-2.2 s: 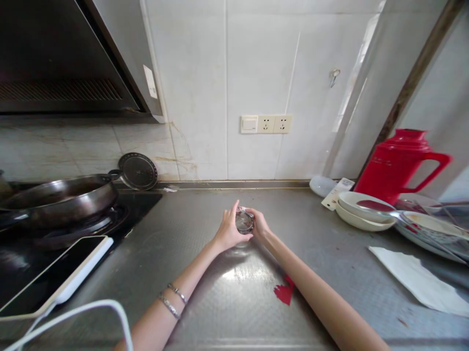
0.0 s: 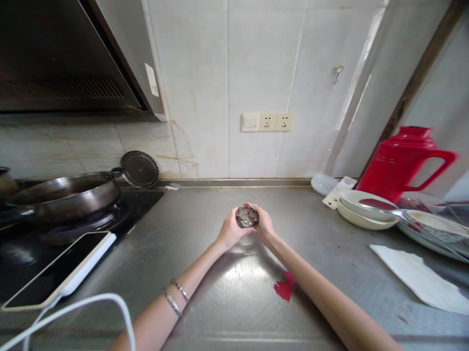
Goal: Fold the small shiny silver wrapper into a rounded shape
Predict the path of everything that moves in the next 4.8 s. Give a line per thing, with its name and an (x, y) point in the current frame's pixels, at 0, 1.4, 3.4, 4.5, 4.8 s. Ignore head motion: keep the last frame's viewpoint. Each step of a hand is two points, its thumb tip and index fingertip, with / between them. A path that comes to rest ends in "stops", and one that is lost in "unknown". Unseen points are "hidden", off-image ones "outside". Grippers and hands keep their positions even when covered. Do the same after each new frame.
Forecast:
left hand: (255, 232)/(242, 209) (257, 229)/(248, 209) (250, 219)/(239, 202) (254, 225)/(243, 206) (254, 227)/(241, 208)

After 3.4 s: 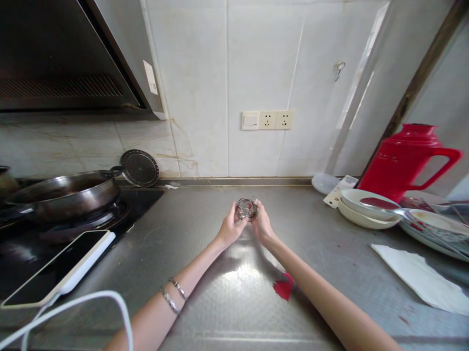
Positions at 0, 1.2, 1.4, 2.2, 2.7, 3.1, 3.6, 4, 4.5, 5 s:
small round shiny glass cup: (246, 209) (249, 210) (246, 212) (247, 208) (245, 213) (236, 209) (250, 210) (247, 215) (232, 210) (228, 204)
small folded white tissue: (255, 203) (257, 202) (254, 202) (252, 203) (251, 204) (247, 205) (258, 203) (251, 204) (243, 206) (247, 213)
left hand: (250, 218)/(239, 201) (254, 224)/(243, 204) (254, 226)/(240, 206) (252, 225)/(239, 200) (253, 227)/(240, 206) (247, 219)/(231, 203) (252, 223)/(242, 203) (256, 231)/(244, 207) (244, 217)/(229, 204) (238, 211)/(225, 201)
right hand: (257, 201)/(248, 202) (259, 200)/(249, 203) (257, 199)/(246, 203) (259, 196)/(249, 200) (258, 196)/(242, 203) (247, 205)/(238, 200) (264, 196)/(251, 201) (257, 200)/(243, 203) (243, 209)/(237, 203) (252, 209)/(246, 210)

